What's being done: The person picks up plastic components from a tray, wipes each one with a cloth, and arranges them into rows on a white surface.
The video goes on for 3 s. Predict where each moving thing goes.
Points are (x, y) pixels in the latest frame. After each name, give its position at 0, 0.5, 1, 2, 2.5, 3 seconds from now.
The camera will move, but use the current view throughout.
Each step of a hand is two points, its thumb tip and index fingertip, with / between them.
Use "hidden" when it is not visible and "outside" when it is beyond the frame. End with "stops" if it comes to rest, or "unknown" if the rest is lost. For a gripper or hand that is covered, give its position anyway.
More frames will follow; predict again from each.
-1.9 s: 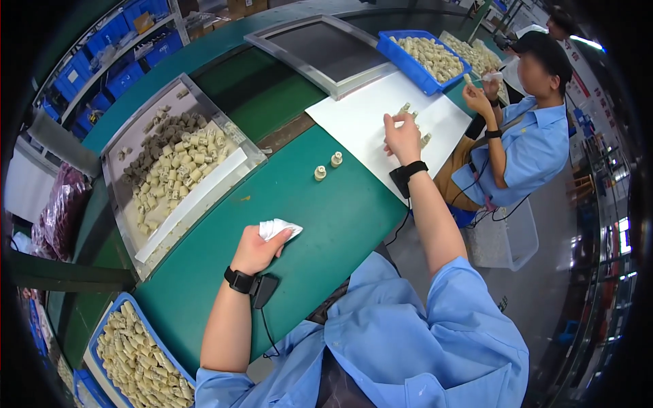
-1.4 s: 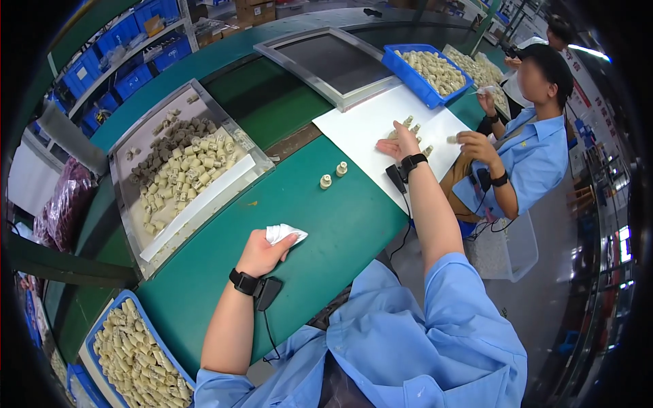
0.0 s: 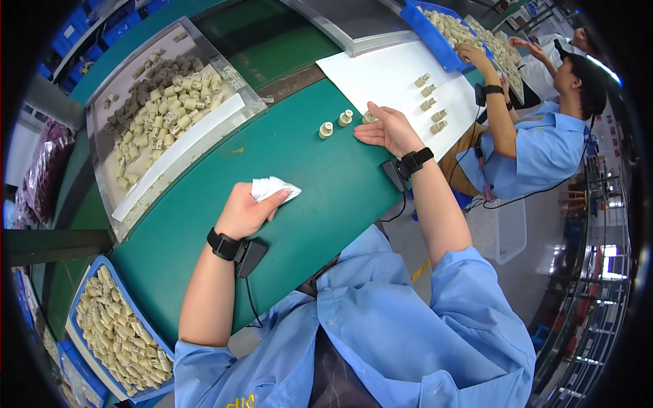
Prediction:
cream plastic component: (439, 126) (439, 126) (439, 128) (381, 122) stops
right hand: (371, 103)/(367, 115) (375, 102)/(373, 116) (443, 120)/(436, 130) (392, 107)/(384, 119) (384, 108)/(378, 119) (382, 109)/(378, 121)

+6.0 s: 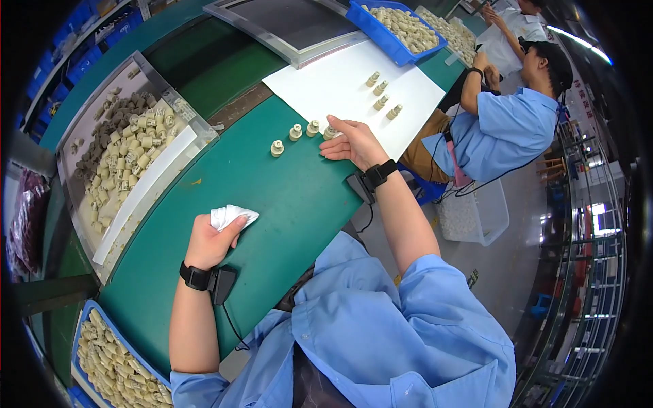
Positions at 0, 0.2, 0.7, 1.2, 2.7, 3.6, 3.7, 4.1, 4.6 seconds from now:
cream plastic component: (332, 132) (328, 132) (330, 131) (332, 131) (331, 131) (287, 206) stops
right hand: (330, 117)/(331, 129) (330, 117)/(329, 129) (333, 114)/(332, 125) (330, 114)/(333, 126) (333, 118)/(330, 130) (290, 203)/(287, 206) (290, 203)/(287, 206) (293, 200)/(287, 202) (298, 199)/(287, 202)

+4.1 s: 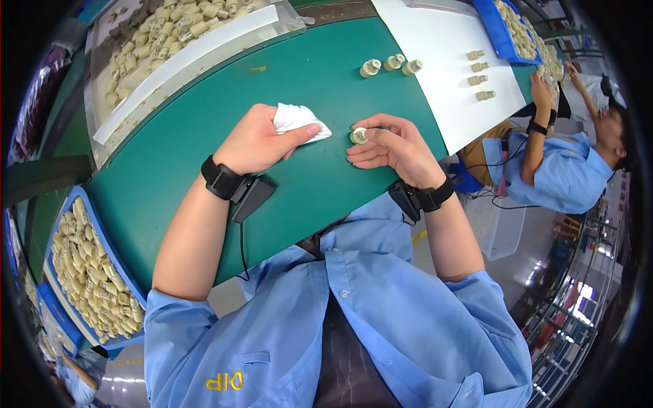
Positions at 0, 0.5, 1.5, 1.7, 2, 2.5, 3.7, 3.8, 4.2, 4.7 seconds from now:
white wiping cloth: (300, 120) (300, 120) (297, 119) (300, 117) (299, 118) (299, 118) hidden hidden (303, 112) (321, 147)
cream plastic component: (359, 136) (360, 137) (360, 136) (361, 137) (358, 140) (372, 137) (397, 122) (398, 121) (356, 139) (342, 143)
right hand: (368, 131)/(356, 130) (372, 133)/(356, 130) (372, 133)/(357, 132) (367, 133)/(357, 130) (359, 149)/(354, 133) (378, 135)/(362, 129) (423, 108)/(381, 117) (423, 107)/(381, 118) (384, 115)/(346, 148) (348, 131)/(329, 162)

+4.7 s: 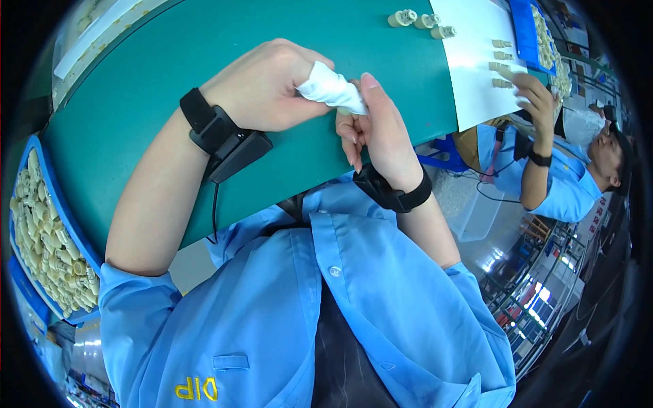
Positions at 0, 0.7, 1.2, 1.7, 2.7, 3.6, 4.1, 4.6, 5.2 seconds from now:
white wiping cloth: (332, 89) (320, 104) (311, 103) (304, 69) (312, 66) (324, 65) stops
cream plastic component: (357, 90) (345, 103) (342, 104) (342, 124) hidden hidden hidden hidden hidden
left hand: (318, 101)/(332, 96) (297, 98)/(311, 105) (297, 96)/(308, 103) (297, 75)/(323, 79) (308, 71)/(327, 76) (314, 73)/(333, 73) (312, 74)/(332, 75) (308, 71)/(332, 76) (310, 69)/(333, 74)
right hand: (369, 77)/(334, 109) (351, 94)/(340, 122) (350, 99)/(340, 124) (350, 131)/(336, 126) unknown

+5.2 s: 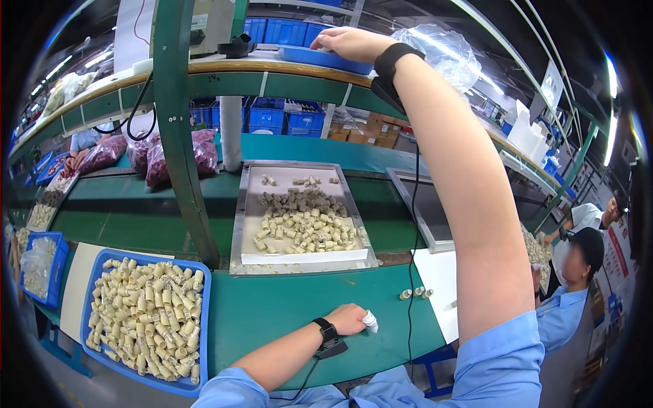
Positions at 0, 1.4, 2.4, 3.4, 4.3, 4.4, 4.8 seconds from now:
white wiping cloth: (370, 321) (368, 321) (369, 319) (362, 314) stops
cream plastic component: hidden (348, 82) (327, 45) hidden hidden hidden hidden
shallow, nearly empty blue tray: (326, 59) (346, 51) (330, 61) hidden hidden hidden hidden
left hand: (364, 324)/(374, 327) (365, 323)/(373, 327) (363, 323)/(373, 326) (362, 323)/(369, 321) (363, 321)/(365, 316) stops
right hand: (314, 45)/(315, 43) (366, 99)/(341, 86) (335, 27)/(328, 20) (483, 265)/(475, 254) (464, 292)/(458, 300) stops

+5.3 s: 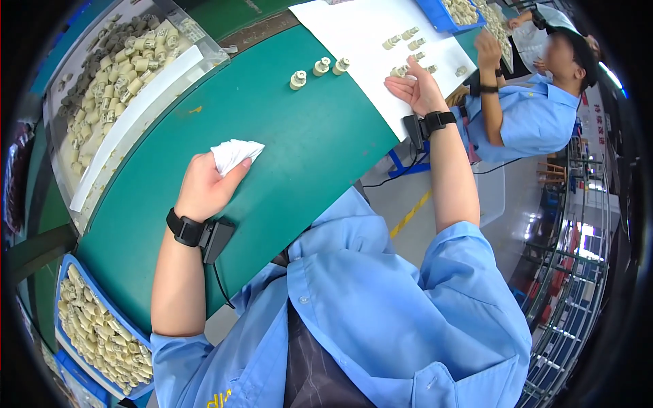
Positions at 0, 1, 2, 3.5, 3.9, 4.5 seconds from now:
cream plastic component: (399, 72) (377, 73) (365, 69) stops
cream plastic component: (391, 43) (391, 43) (391, 43) (385, 70) stops
right hand: (408, 59)/(401, 67) (386, 63)/(377, 69) (377, 65)/(364, 65) (394, 57)/(387, 68) (391, 56)/(383, 67) (390, 57)/(382, 66)

